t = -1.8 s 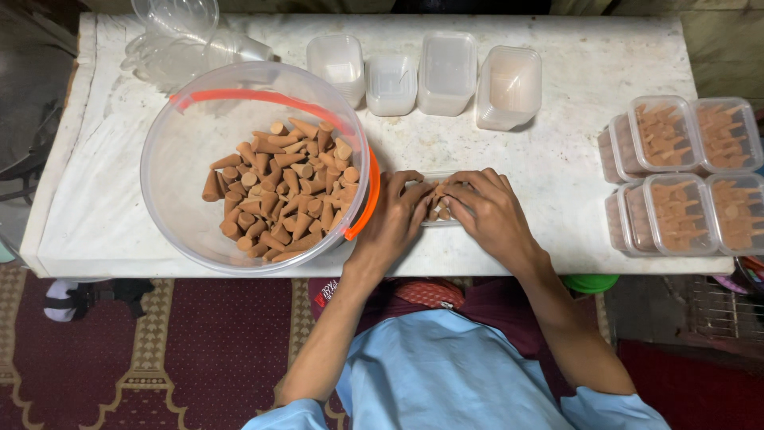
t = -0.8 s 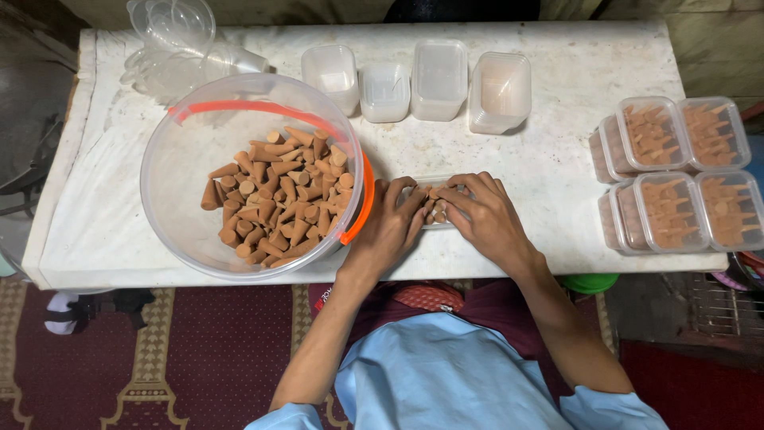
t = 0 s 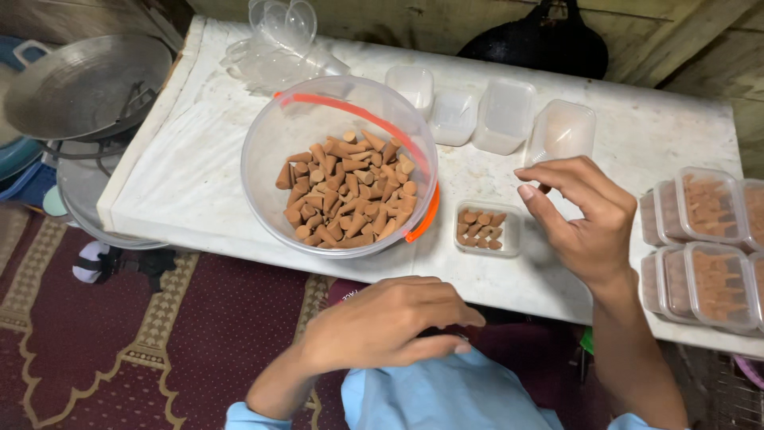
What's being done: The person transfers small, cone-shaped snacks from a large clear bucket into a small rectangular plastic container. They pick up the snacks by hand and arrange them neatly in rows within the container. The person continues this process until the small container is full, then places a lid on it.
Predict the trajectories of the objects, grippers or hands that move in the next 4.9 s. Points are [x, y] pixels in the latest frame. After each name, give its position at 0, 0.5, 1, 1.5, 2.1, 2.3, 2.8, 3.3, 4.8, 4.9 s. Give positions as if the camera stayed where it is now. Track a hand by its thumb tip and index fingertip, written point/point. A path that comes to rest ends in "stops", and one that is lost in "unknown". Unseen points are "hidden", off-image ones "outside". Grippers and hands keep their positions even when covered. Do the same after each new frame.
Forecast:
small brown cone: hidden hidden hidden hidden hidden hidden [395, 168] [549, 195] [510, 223] [509, 222]
left hand: [467, 350]/[478, 324] [312, 167]/[320, 156] [315, 190]/[309, 179] [341, 198]/[340, 181] [343, 187]/[336, 170] [339, 183]/[328, 185] [333, 198]/[339, 173] [487, 248]/[506, 225] [503, 235]/[494, 222] [499, 240]/[494, 224]
right hand: [523, 182]/[522, 172] [382, 185]/[384, 173] [389, 168]/[385, 169] [391, 174]/[390, 170] [392, 183]/[394, 178] [391, 182]/[395, 176] [400, 177]/[387, 159] [543, 202]/[545, 178] [516, 230]/[513, 214] [519, 230]/[517, 215]

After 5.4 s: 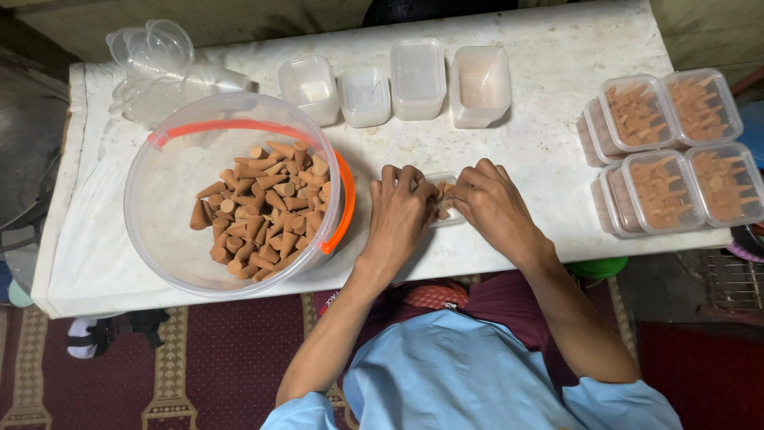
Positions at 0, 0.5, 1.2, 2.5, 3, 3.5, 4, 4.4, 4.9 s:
left hand: [432, 211]/[431, 203] [435, 214]/[432, 204] [400, 216]/[416, 196] [198, 218]/[213, 210] [204, 228]/[210, 217] [262, 214]/[245, 206] [218, 193]/[219, 181] [248, 265]/[239, 237] [249, 256]/[257, 243]
right hand: [453, 201]/[450, 199] [448, 202]/[446, 203] [453, 195]/[449, 182] [288, 227]/[274, 214] [293, 227]/[286, 211] [296, 196]/[282, 182] stops

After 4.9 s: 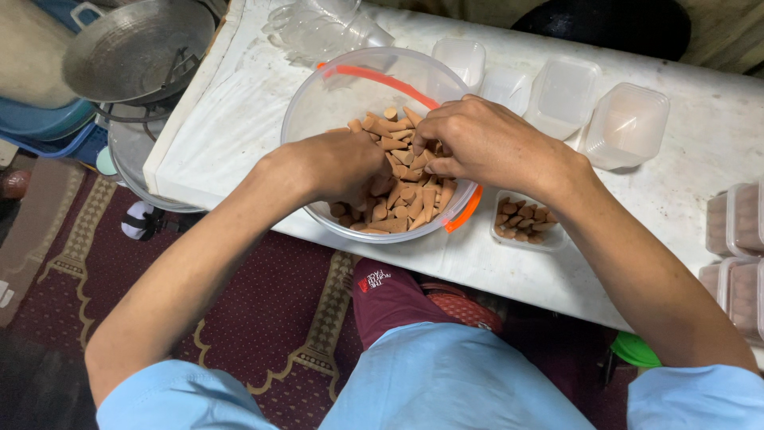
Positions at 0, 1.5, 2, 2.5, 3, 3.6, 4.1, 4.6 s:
small brown cone: hidden [423, 155] [582, 215] [533, 227] [530, 234] [527, 234] hidden hidden
small brown cone: hidden [410, 157] [475, 198] [516, 224] [517, 226] [517, 231] hidden hidden
left hand: [359, 204]/[368, 195] [410, 162]/[416, 146] [531, 264]/[536, 251] [509, 234]/[515, 220] [505, 232]/[509, 228] [513, 243]/[511, 226] [514, 237]/[522, 220] [514, 237]/[523, 220]
right hand: [434, 167]/[420, 143] [432, 151]/[412, 135] [575, 226]/[577, 200] [535, 235]/[534, 218] [534, 238]/[532, 228] [527, 241]/[525, 227] [519, 244]/[526, 224] [548, 236]/[552, 214]

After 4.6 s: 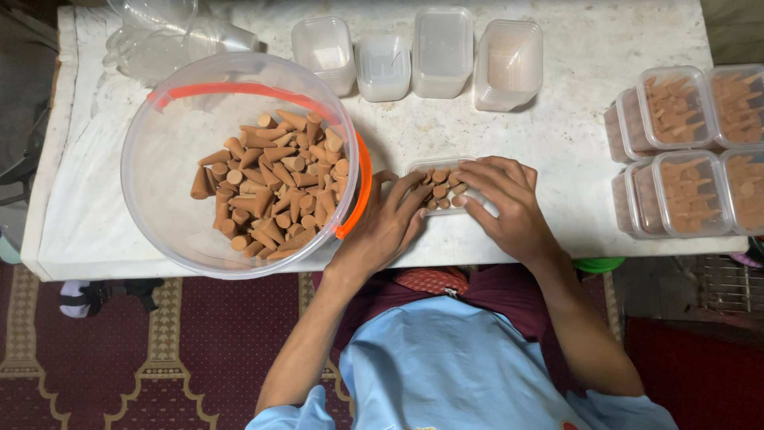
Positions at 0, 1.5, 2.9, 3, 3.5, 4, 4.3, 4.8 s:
left hand: [423, 213]/[429, 192] [389, 308]/[404, 283] [210, 172]/[221, 158] [211, 173]/[221, 158] [211, 179]/[223, 185] [247, 180]/[258, 166] [264, 191]/[284, 184] [281, 166]/[280, 171]
right hand: [459, 199]/[455, 176] [448, 152]/[440, 139] [264, 145]/[276, 148] [267, 145]/[279, 148] [249, 118]/[263, 102] [261, 105]/[263, 103] stops

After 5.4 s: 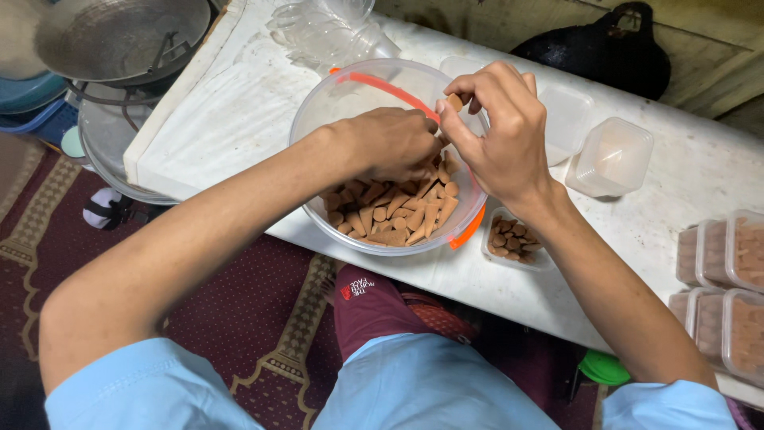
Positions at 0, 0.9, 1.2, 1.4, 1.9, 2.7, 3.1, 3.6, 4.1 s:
small brown cone: [454, 102] [460, 99] [459, 96] [464, 93] [607, 193] [553, 242] [547, 254] hidden hidden
small brown cone: hidden hidden hidden [410, 145] [601, 262] hidden hidden hidden hidden
left hand: [426, 171]/[426, 152] [413, 167]/[384, 157] [390, 155]/[383, 144] [415, 157]/[405, 141] [584, 273]/[619, 240] [535, 255]/[535, 250] [523, 251]/[525, 246] [518, 266]/[524, 257] [516, 270]/[530, 251]
right hand: [447, 96]/[451, 101] [451, 93]/[458, 98] [450, 93]/[458, 96] [460, 92]/[470, 79] [622, 193]/[626, 170] [555, 257]/[557, 247] [554, 257]/[554, 254] [545, 273]/[539, 266] [543, 280]/[540, 256]

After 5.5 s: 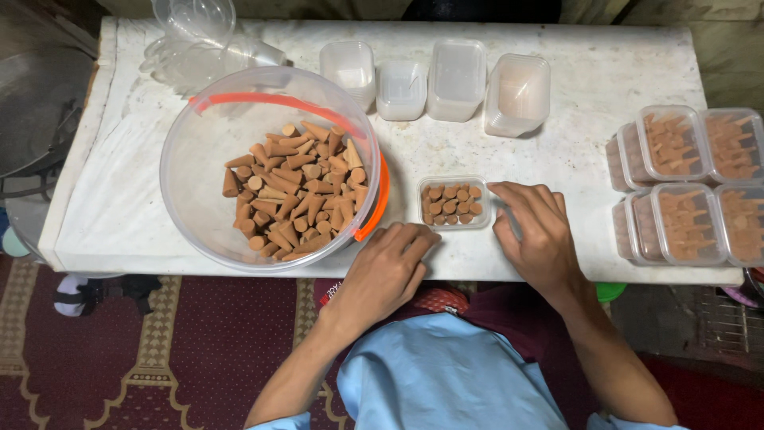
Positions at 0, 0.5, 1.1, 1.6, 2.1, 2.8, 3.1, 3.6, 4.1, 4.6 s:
left hand: [419, 257]/[435, 243] [316, 279]/[356, 260] [237, 156]/[251, 139] [238, 159]/[249, 151] [248, 180]/[250, 175] [233, 172]/[246, 163] [216, 176]/[240, 166] [216, 139]/[235, 120] [243, 213]/[264, 199] [272, 191]/[283, 191]
right hand: [502, 206]/[489, 187] [476, 150]/[470, 138] [287, 168]/[283, 165] [303, 171]/[304, 165] [332, 185]/[331, 175] [321, 179]/[329, 173] [326, 168]/[327, 160] [239, 195]/[271, 201] [332, 177]/[336, 167] [329, 171]/[327, 165]

